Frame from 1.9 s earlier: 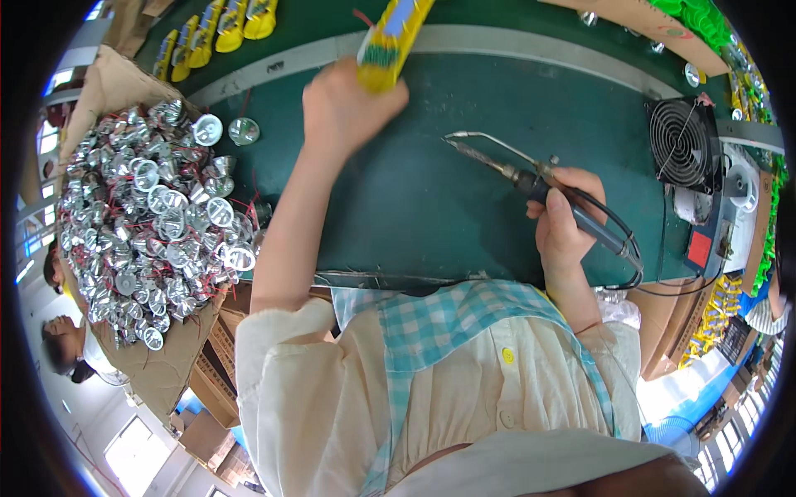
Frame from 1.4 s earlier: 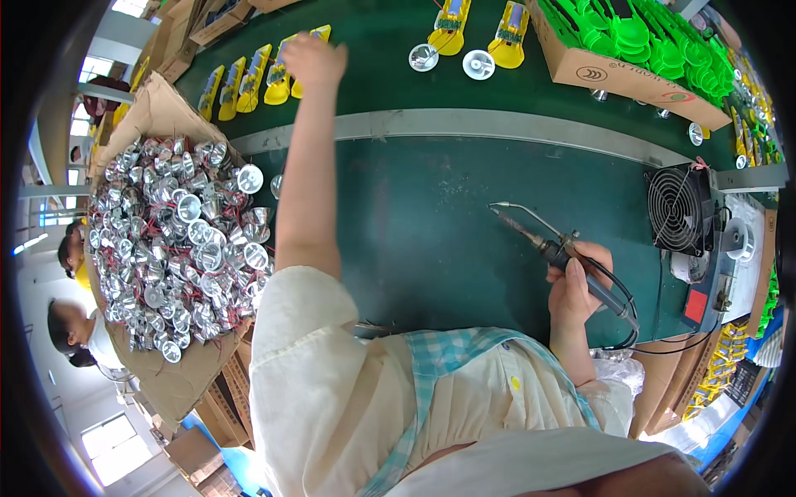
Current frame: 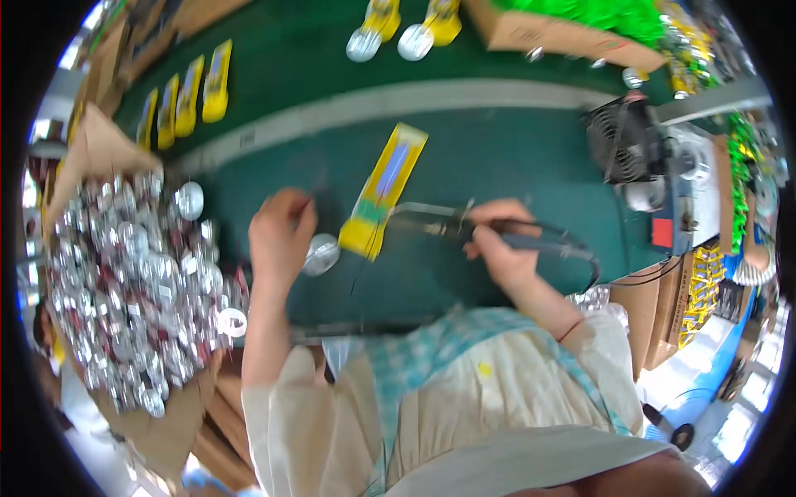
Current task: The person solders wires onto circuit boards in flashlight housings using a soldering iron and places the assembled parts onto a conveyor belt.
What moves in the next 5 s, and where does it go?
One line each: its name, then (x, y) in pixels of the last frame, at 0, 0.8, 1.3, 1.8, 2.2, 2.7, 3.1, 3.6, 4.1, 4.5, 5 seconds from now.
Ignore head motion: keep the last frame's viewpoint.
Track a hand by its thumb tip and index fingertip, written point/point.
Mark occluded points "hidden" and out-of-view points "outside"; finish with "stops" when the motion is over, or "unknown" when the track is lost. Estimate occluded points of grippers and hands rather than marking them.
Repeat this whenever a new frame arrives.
soldering iron: (491, 232) (463, 233) (468, 233) (461, 233) (467, 233) (466, 236) (463, 236) (464, 238) (483, 232) (510, 227) (516, 224)
yellow flashlight housing: (384, 189) (384, 189) (384, 189) (384, 189) (384, 189) (384, 189) (384, 189) (384, 189) (384, 189) (353, 64) (383, 21)
yellow flashlight housing: (216, 82) (216, 82) (216, 82) (216, 82) (216, 82) (216, 82) (216, 82) (216, 82) (216, 82) (216, 82) (245, 70)
silver reflector with wires: (320, 253) hidden hidden hidden hidden hidden hidden hidden hidden hidden (347, 60)
left hand: (308, 207)/(306, 206) (354, 229)/(350, 227) (355, 229)/(351, 230) (355, 229)/(352, 229) (355, 229)/(351, 229) (361, 235)/(358, 229) (362, 236)/(360, 230) (362, 233)/(360, 229) (382, 244)/(354, 214) (367, 91)/(333, 94) (257, 82)/(234, 79)
right hand: (478, 233)/(480, 216) (450, 232)/(453, 211) (453, 234)/(458, 213) (446, 235)/(450, 214) (458, 234)/(461, 211) (457, 237)/(461, 216) (454, 237)/(457, 216) (456, 240)/(459, 219) (475, 231)/(480, 211) (505, 226)/(512, 206) (515, 222)/(522, 205)

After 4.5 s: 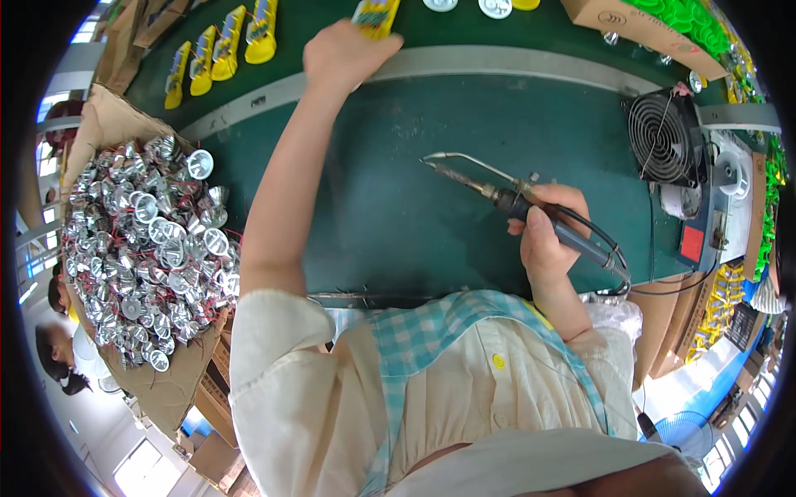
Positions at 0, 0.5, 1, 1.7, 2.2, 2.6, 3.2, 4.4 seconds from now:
soldering iron: (537, 215) (545, 213) (546, 207) (543, 201) (544, 203) (520, 209) (498, 207) (492, 209)
yellow flashlight housing: (376, 15) outside stops
yellow flashlight housing: (261, 30) (263, 20) (386, 133) (385, 128) (405, 155) stops
silver reflector with wires: hidden hidden hidden hidden (223, 244) (234, 224) (345, 209) (345, 209)
left hand: (393, 45)/(356, 46) (277, 34)/(253, 32) (374, 175)/(332, 127) (375, 161)/(342, 126) (239, 234)/(228, 227) (255, 205)/(251, 198) (343, 184)/(342, 176) (367, 197)/(365, 192)
right hand: (532, 213)/(543, 192) (544, 210)/(554, 192) (552, 203)/(558, 182) (554, 195)/(557, 174) (558, 201)/(558, 177) (525, 203)/(528, 179) (489, 204)/(493, 181) (485, 204)/(491, 182)

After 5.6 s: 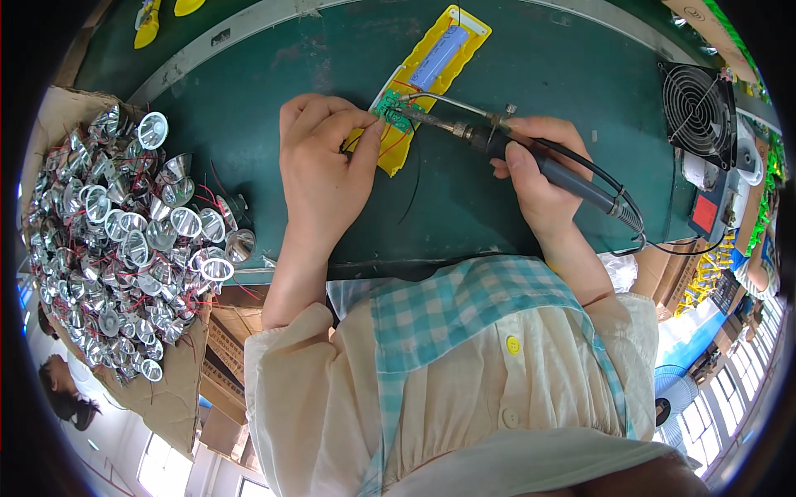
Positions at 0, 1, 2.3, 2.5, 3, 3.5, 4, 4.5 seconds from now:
soldering iron: (522, 154) (609, 172) (609, 162) (604, 165) (555, 194) (535, 170) (542, 175) (543, 179)
yellow flashlight housing: (423, 87) outside outside stops
silver reflector with wires: hidden hidden (204, 215) (193, 218) (326, 167) hidden hidden hidden
left hand: (372, 126)/(369, 124) outside (212, 189)/(195, 191) (201, 190)/(194, 188) (351, 137)/(346, 128) (388, 136)/(386, 133) unknown
right hand: (509, 151)/(520, 124) (611, 167)/(620, 146) (631, 170)/(632, 139) (624, 168)/(627, 139) (549, 192)/(559, 165) (525, 169)/(535, 142) (537, 169)/(546, 143) (541, 173)/(549, 147)

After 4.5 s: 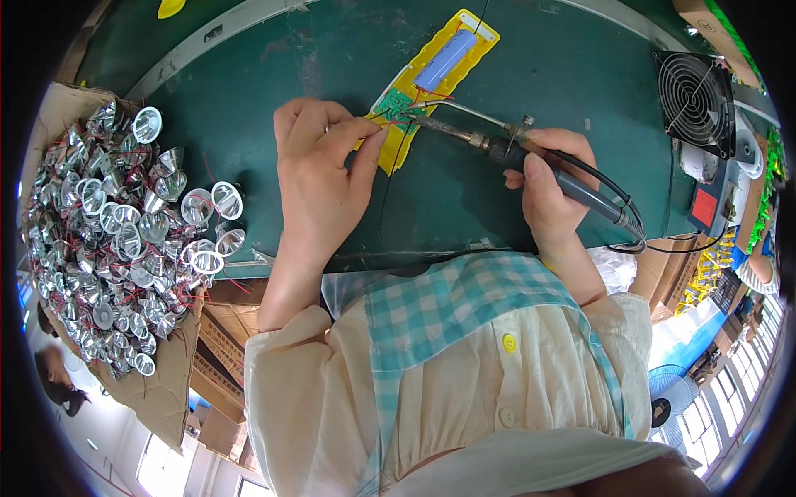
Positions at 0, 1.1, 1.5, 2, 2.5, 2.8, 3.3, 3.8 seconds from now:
soldering iron: (532, 165) (549, 169) (556, 171) (610, 162) (620, 161) (626, 157) (608, 148) (549, 167)
yellow flashlight housing: (428, 88) (428, 88) (428, 88) outside outside outside outside hidden
yellow flashlight housing: outside outside outside outside outside outside (414, 88) (414, 88)
silver reflector with wires: hidden hidden hidden hidden hidden (191, 204) (196, 213) (318, 125)

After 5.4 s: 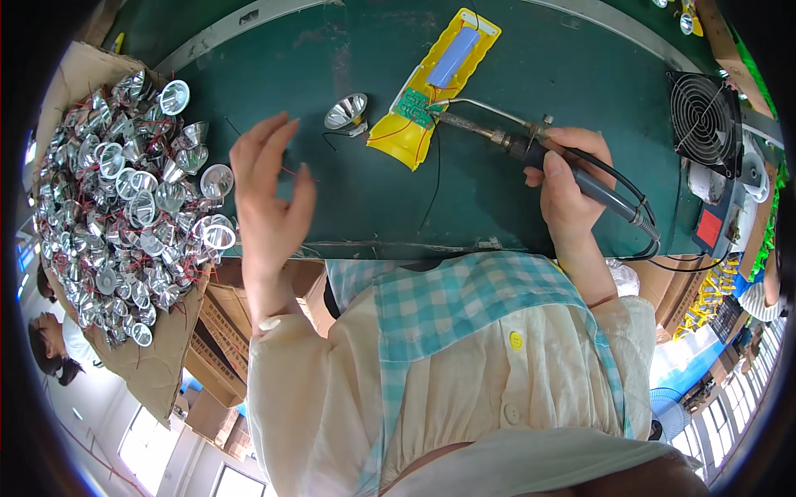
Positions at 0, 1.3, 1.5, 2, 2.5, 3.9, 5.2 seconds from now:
soldering iron: (557, 165) (532, 155) (542, 158) (576, 162) (624, 175) (609, 163) (549, 149)
yellow flashlight housing: (434, 89) (434, 89) (434, 89) (436, 85) outside outside outside
silver reflector with wires: (347, 112) (363, 141) (365, 144) hidden hidden outside outside
right hand: (548, 158)/(555, 133) (519, 154)/(530, 128) (526, 155)/(536, 130) (571, 156)/(581, 134) (621, 167)/(631, 150) (619, 158)/(627, 137) (535, 142)/(545, 118)

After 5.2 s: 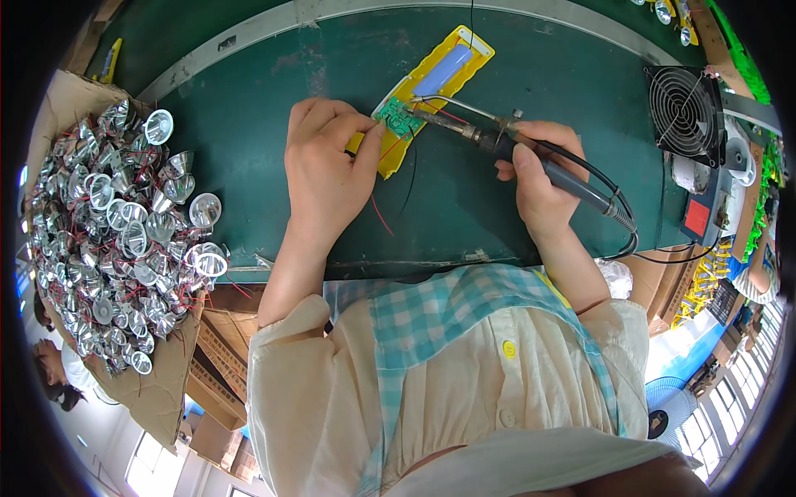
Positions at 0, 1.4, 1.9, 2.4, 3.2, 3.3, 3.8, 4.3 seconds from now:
soldering iron: (530, 159) (523, 167) (533, 169) (561, 171) (600, 154) (590, 146) (596, 141) (599, 136)
yellow flashlight housing: (423, 97) (423, 97) (423, 97) (425, 97) outside stops
silver reflector with wires: hidden (354, 163) hidden hidden outside stops
right hand: (516, 153)/(525, 128) (512, 164)/(520, 138) (526, 164)/(535, 138) (560, 163)/(566, 139) (592, 139)/(598, 127) (586, 133)/(590, 120) (589, 120)/(589, 108) (590, 113)/(590, 101)

